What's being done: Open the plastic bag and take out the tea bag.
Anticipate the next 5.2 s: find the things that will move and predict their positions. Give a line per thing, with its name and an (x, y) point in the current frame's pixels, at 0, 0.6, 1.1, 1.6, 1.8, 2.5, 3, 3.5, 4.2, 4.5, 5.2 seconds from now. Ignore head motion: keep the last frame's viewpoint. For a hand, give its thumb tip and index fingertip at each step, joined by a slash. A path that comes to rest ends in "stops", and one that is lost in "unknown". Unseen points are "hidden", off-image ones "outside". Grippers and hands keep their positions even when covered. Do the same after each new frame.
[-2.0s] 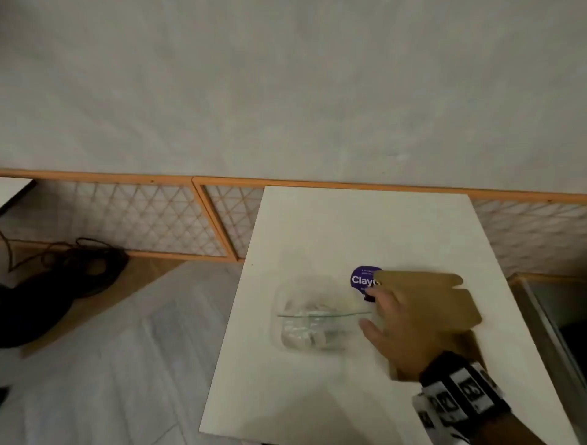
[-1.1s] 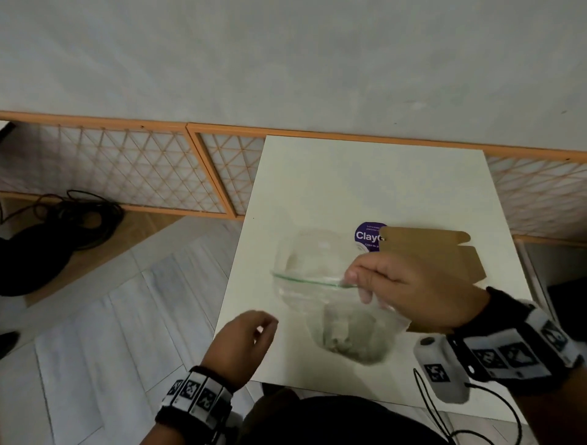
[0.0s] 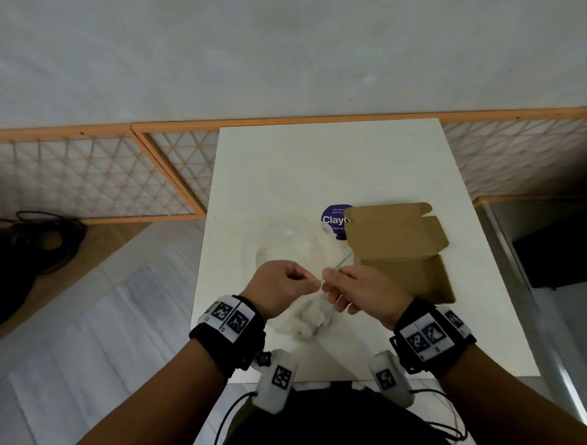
clear zip plastic bag of tea bags: (310, 310) (324, 299) (323, 305) (318, 290) (314, 284) (314, 288) (316, 298) (319, 313) (314, 315) (319, 316) (321, 322)
left hand: (319, 281)/(312, 284) (306, 252)/(302, 257) (336, 265)/(325, 264) (292, 294)/(288, 257) (288, 265)/(289, 274) (290, 264)/(295, 271) (283, 282)/(298, 292) (305, 302)/(285, 298) (298, 315)/(308, 313) (303, 309)/(309, 308) (313, 316)/(291, 305)
right hand: (325, 268)/(325, 291) (343, 293)/(350, 301) (345, 267)/(351, 264) (350, 278)/(340, 251) (340, 277)/(335, 254) (337, 270)/(333, 271) (342, 283)/(324, 284) (335, 306)/(344, 291) (334, 314)/(333, 317) (344, 307)/(344, 309) (333, 321)/(351, 300)

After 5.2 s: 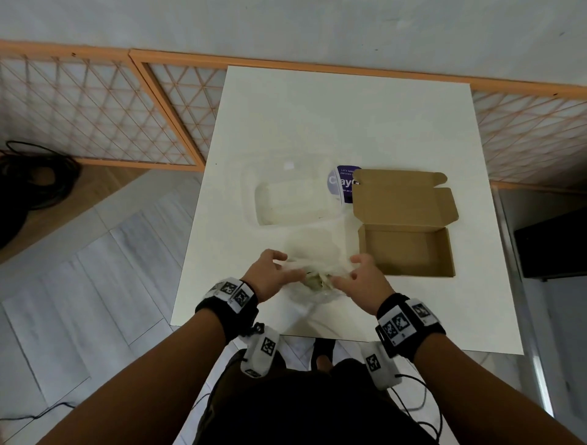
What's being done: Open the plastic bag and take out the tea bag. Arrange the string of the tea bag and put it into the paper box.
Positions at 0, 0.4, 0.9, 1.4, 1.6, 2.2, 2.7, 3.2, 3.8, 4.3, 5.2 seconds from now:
clear zip plastic bag of tea bags: (316, 279) (319, 281) (314, 271) (316, 266) (321, 265) (322, 272) (319, 269) (314, 270) stops
left hand: (309, 272)/(287, 261) (295, 263)/(293, 268) (283, 250)/(291, 250) (305, 231)/(311, 256) (294, 246)/(277, 245) (309, 275)/(313, 254) (303, 283)/(314, 247) (308, 265)/(313, 255) (299, 256)/(298, 245) (326, 243)/(317, 242) (336, 226)/(314, 243)
right hand: (329, 280)/(349, 262) (345, 272)/(344, 277) (339, 264)/(335, 269) (339, 251)/(345, 254) (343, 248)/(344, 255) (342, 272)/(343, 257) (338, 269)/(340, 251) (330, 267)/(315, 256) (337, 248)/(333, 249) (330, 242)/(333, 243) (361, 194)/(363, 200)

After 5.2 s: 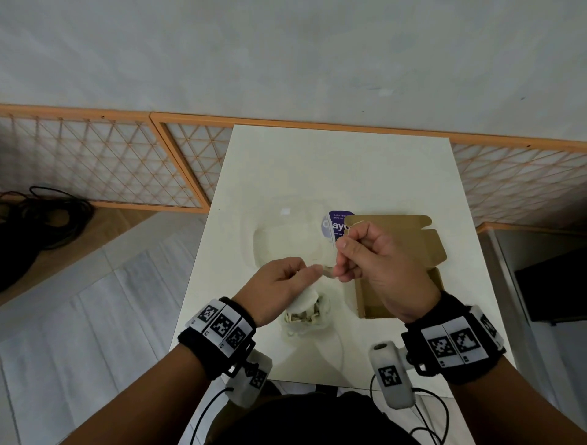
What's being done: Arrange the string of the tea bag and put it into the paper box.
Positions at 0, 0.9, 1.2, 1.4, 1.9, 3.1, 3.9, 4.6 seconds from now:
white tea bag: (304, 298) (343, 278) (337, 273) (337, 261) (331, 237) (397, 290) (370, 271) (368, 268)
left hand: (321, 270)/(301, 285) (341, 279)/(336, 286) (338, 271)/(334, 279) (341, 258)/(332, 263) (323, 237)/(315, 235) (300, 284)/(297, 288) (290, 298)/(290, 297) (283, 304)/(294, 301)
right hand: (341, 241)/(343, 247) (363, 240)/(364, 234) (342, 255)/(339, 243) (343, 250)/(341, 256) (340, 231)/(335, 234) (401, 285)/(402, 284) (372, 263)/(379, 268) (318, 294)/(306, 285)

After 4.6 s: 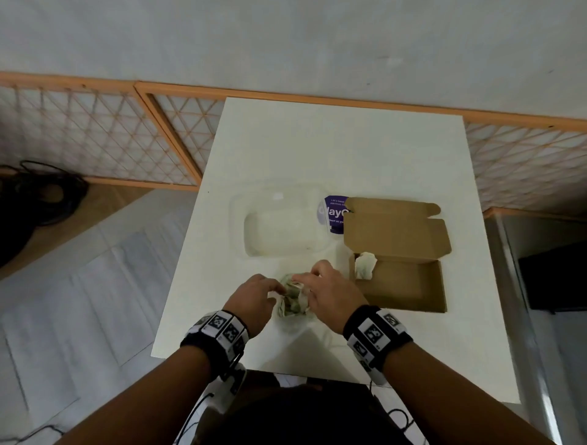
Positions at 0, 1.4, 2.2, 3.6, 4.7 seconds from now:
white tea bag: hidden (267, 275) (261, 274) (301, 259) (405, 261)
left hand: (271, 297)/(283, 294) (270, 262)/(265, 268) (262, 270)/(263, 277) (306, 253)/(303, 248) (289, 286)/(288, 281)
right hand: (308, 288)/(296, 277) (297, 299)/(298, 294) (312, 278)/(313, 280) (325, 245)/(325, 244) (412, 269)/(408, 262)

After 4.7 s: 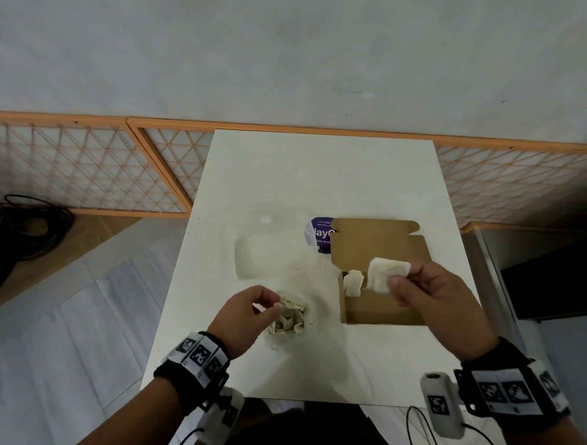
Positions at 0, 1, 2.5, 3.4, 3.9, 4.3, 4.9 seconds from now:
white tea bag: (386, 275) (354, 291) hidden hidden hidden hidden hidden
white tea bag: hidden hidden (299, 290) (293, 277) (295, 287) (300, 278) (308, 263)
left hand: (280, 306)/(279, 301) (274, 320)/(276, 315) (291, 280)/(293, 275) (287, 267)/(296, 257) (282, 264)/(295, 257) (259, 255)/(267, 252) (286, 257)/(285, 265)
right hand: (393, 282)/(389, 276) (355, 285)/(364, 282) (307, 282)/(309, 289) (299, 277)/(293, 269) (303, 277)/(284, 258) (306, 276)/(305, 272) (311, 256)/(317, 256)

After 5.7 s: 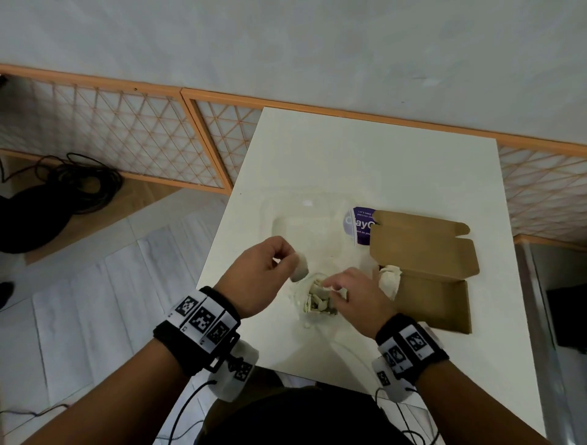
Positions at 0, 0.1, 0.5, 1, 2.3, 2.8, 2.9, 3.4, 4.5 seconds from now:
white tea bag: (299, 268) (297, 270) (293, 282) (325, 290) (345, 269) (337, 237) (329, 232) (299, 253) (347, 274)
white tea bag: hidden hidden hidden (360, 268) (377, 238) hidden hidden hidden hidden
left hand: (298, 254)/(296, 265) (297, 264)/(293, 273) (297, 277)/(289, 284) (328, 275)/(327, 282) (344, 263)/(343, 263) (331, 224)/(331, 222) (324, 225)/(324, 223) (294, 244)/(279, 238) (350, 260)/(348, 256)
right hand: (331, 290)/(322, 284) (321, 303)/(313, 294) (329, 294)/(328, 296) (369, 265)/(363, 250) (386, 231)/(384, 227) (350, 235)/(347, 230) (345, 238)/(343, 235) (315, 304)/(305, 299) (364, 253)/(358, 254)

